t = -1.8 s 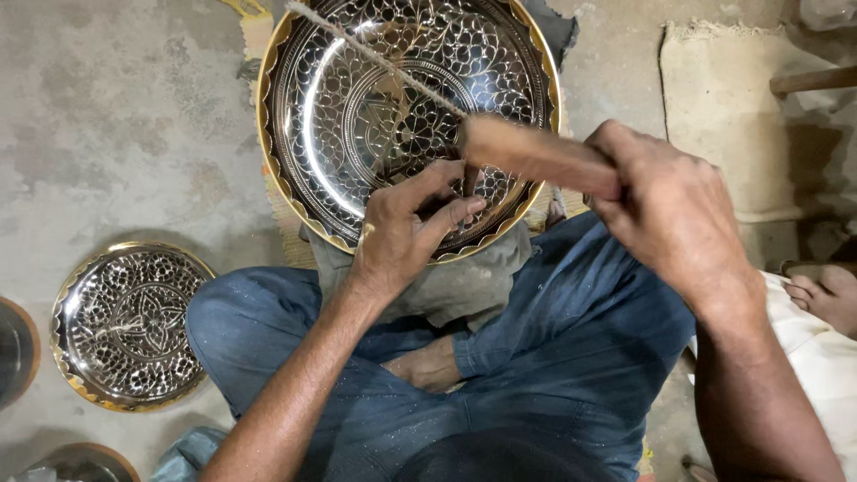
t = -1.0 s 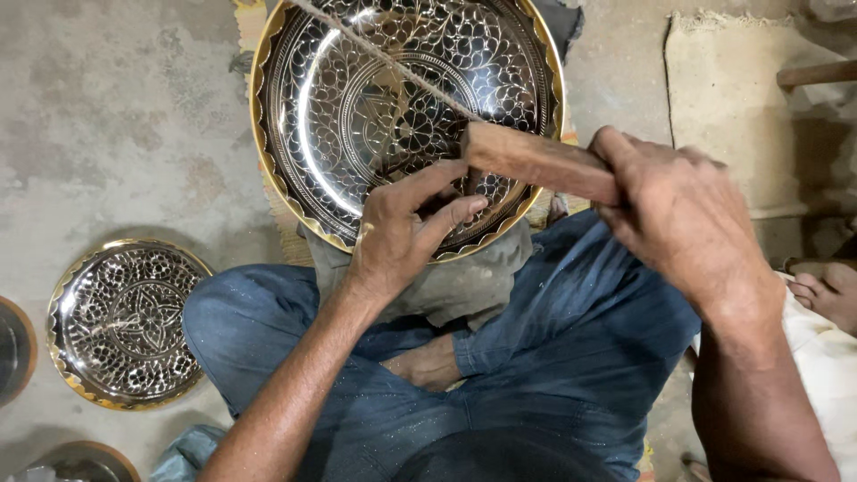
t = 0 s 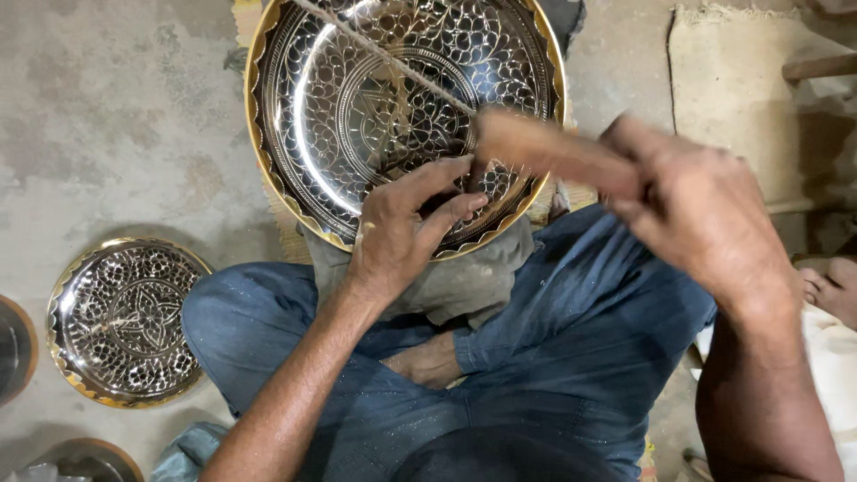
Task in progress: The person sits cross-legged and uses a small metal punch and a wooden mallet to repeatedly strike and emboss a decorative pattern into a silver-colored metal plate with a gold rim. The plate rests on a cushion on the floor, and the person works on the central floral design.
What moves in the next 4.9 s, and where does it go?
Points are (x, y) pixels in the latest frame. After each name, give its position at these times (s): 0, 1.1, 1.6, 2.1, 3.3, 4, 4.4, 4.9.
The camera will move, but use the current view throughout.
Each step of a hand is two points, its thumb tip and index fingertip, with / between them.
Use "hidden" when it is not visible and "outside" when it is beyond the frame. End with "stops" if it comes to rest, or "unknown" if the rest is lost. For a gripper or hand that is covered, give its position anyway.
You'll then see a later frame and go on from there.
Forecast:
wooden mallet stick: (587, 162) (687, 90) (558, 186) (552, 199) (685, 99) (583, 155) (647, 115) (562, 164)
small metal punch: (477, 175) (476, 172) (460, 179) (456, 166) stops
left hand: (479, 208)/(472, 167) (475, 206)/(470, 170) (475, 200)/(474, 163) (461, 191)/(461, 151) (459, 192)/(457, 153) stops
right hand: (602, 186)/(604, 156) (630, 139)/(662, 120) (591, 222)/(601, 185) (561, 238)/(578, 200) (613, 143)/(648, 119) (594, 171)/(611, 133) (580, 164)/(620, 126) (585, 216)/(602, 170)

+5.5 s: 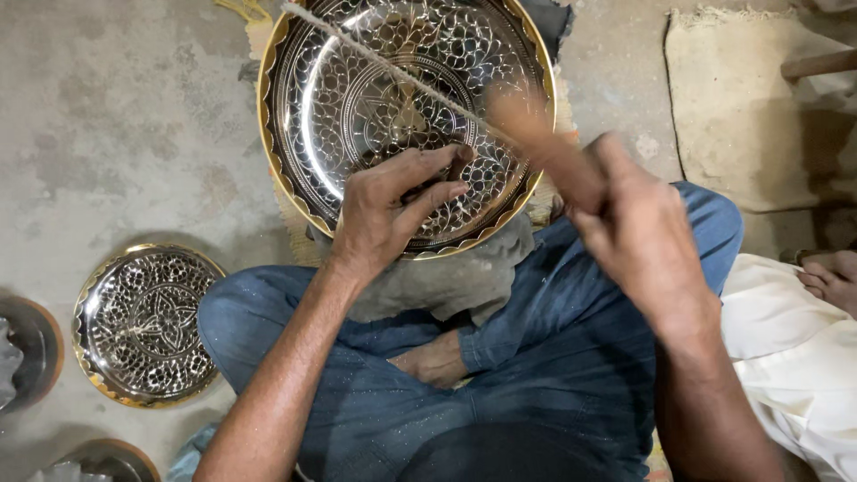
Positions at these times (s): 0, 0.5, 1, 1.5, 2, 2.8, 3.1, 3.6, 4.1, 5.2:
wooden mallet stick: (562, 161) (569, 162) (549, 165) (662, 87) (560, 155) (578, 129) (552, 165) (555, 151) (542, 172) (551, 152)
small metal punch: (458, 166) (445, 155) (445, 161) (445, 157) (443, 158) (445, 159) (441, 170) (445, 160) (442, 166) (426, 151)
left hand: (456, 194)/(454, 157) (450, 187)/(445, 145) (454, 187)/(446, 148) (448, 189)/(444, 153) (447, 189)/(442, 152) (446, 187)/(445, 157) (448, 190)/(443, 154) (448, 189)/(446, 151) (448, 191)/(445, 151) (442, 177)/(434, 146)
right hand: (577, 211)/(596, 166) (579, 205)/(601, 172) (575, 205)/(579, 153) (591, 148)/(619, 128) (584, 184)/(596, 152) (564, 179)/(602, 156) (577, 193)/(584, 155) (571, 200)/(588, 156) (571, 207)/(583, 169) (578, 182)/(579, 136)

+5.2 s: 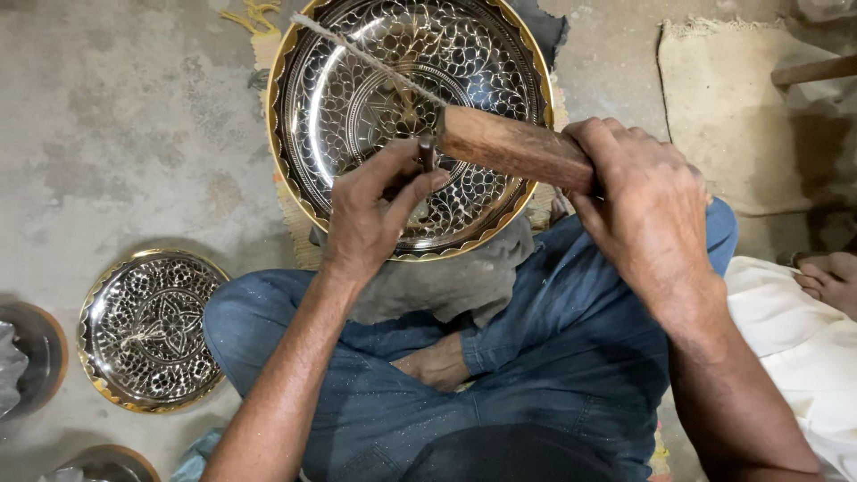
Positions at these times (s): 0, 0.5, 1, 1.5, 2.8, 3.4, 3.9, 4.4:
wooden mallet stick: (549, 157) (552, 141) (551, 126) (544, 142) (541, 156) (544, 154) (541, 156) (551, 139)
right hand: (576, 185)/(576, 141) (574, 150)/(586, 125) (570, 162)/(581, 121) (575, 164)/(581, 132) (580, 169)/(580, 140) (567, 168)/(573, 143) (570, 174)/(578, 149) (562, 173)/(576, 135)

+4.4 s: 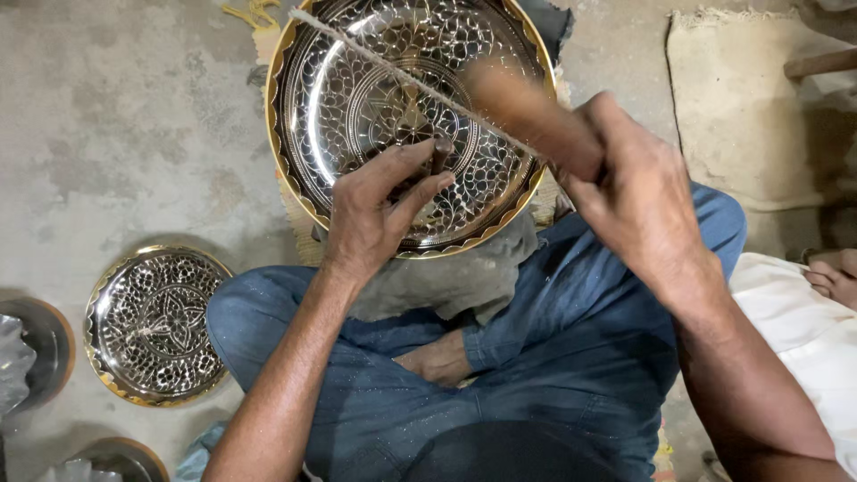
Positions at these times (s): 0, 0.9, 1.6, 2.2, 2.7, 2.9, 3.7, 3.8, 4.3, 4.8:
wooden mallet stick: (556, 134) (565, 132) (567, 145) (564, 160) (556, 161) (551, 157) (553, 161) (580, 125) (546, 141) (540, 176)
right hand: (567, 168)/(581, 130) (573, 189)/(596, 149) (591, 181)/(597, 126) (585, 182)/(589, 150) (575, 179)/(582, 152) (576, 185)/(587, 155) (576, 190)/(585, 157) (581, 170)/(607, 131) (567, 190)/(587, 145) (573, 210)/(581, 172)

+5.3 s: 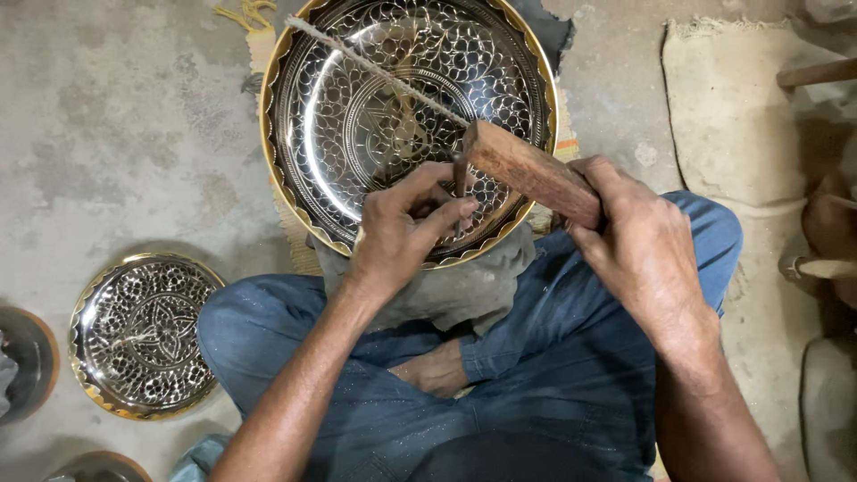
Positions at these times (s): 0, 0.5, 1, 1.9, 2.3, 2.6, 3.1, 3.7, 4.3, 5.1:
wooden mallet stick: (552, 186) (574, 189) (551, 203) (553, 195) (551, 203) (562, 189) (580, 170) (578, 180) (581, 363) (507, 407)
small metal punch: (459, 182) (354, 188) (349, 222) (420, 209) (466, 180) (471, 181) (475, 186) (472, 185) (380, 230) (324, 220)
thin gray rope: (416, 95) (416, 95) (416, 95) (416, 95) (416, 95) (416, 95) (416, 95) (416, 95) (416, 95) (402, 144)
left hand: (468, 207)/(464, 182) (370, 210)/(351, 171) (376, 235)/(362, 221) (441, 229)/(420, 196) (479, 205)/(471, 186) (484, 210)/(474, 180) (486, 212)/(476, 181) (482, 211)/(468, 175) (398, 243)/(387, 217) (339, 239)/(314, 217)
right hand: (577, 229)/(578, 175) (561, 231)/(582, 202) (516, 231)/(528, 220) (518, 218)/(527, 212) (532, 242)/(550, 218) (572, 237)/(581, 180) (597, 197)/(601, 160) (589, 214)/(602, 173) (578, 386)/(588, 348) (543, 117)/(564, 118)

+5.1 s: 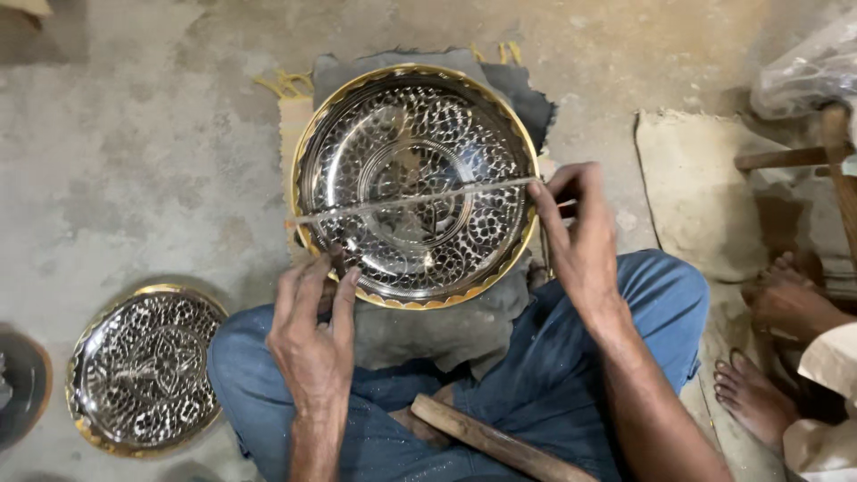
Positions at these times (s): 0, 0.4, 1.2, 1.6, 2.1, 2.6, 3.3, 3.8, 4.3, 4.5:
small metal punch: (337, 261) (275, 223) (306, 266) (303, 280) (396, 246) (403, 264) (387, 281) (379, 276) (389, 234) (441, 235)
thin gray rope: (415, 199) (412, 198) (414, 285) (419, 284) (440, 302) (444, 305) (455, 306) stops
left hand: (349, 279)/(329, 258) (300, 238)/(286, 228) (325, 279)/(308, 264) (323, 290)/(305, 280) (418, 261)/(401, 230) (412, 286)/(397, 253) (399, 292)/(383, 265) (393, 290)/(378, 260) (412, 252)/(398, 226) (457, 250)/(444, 234)
right hand: (534, 183)/(552, 185) (531, 182)/(535, 164) (516, 272)/(518, 227) (499, 286)/(521, 230) (527, 270)/(548, 233) (491, 320)/(502, 301) (424, 352)/(443, 285) (415, 360)/(418, 302) (438, 378)/(430, 347) (481, 457)/(495, 415)

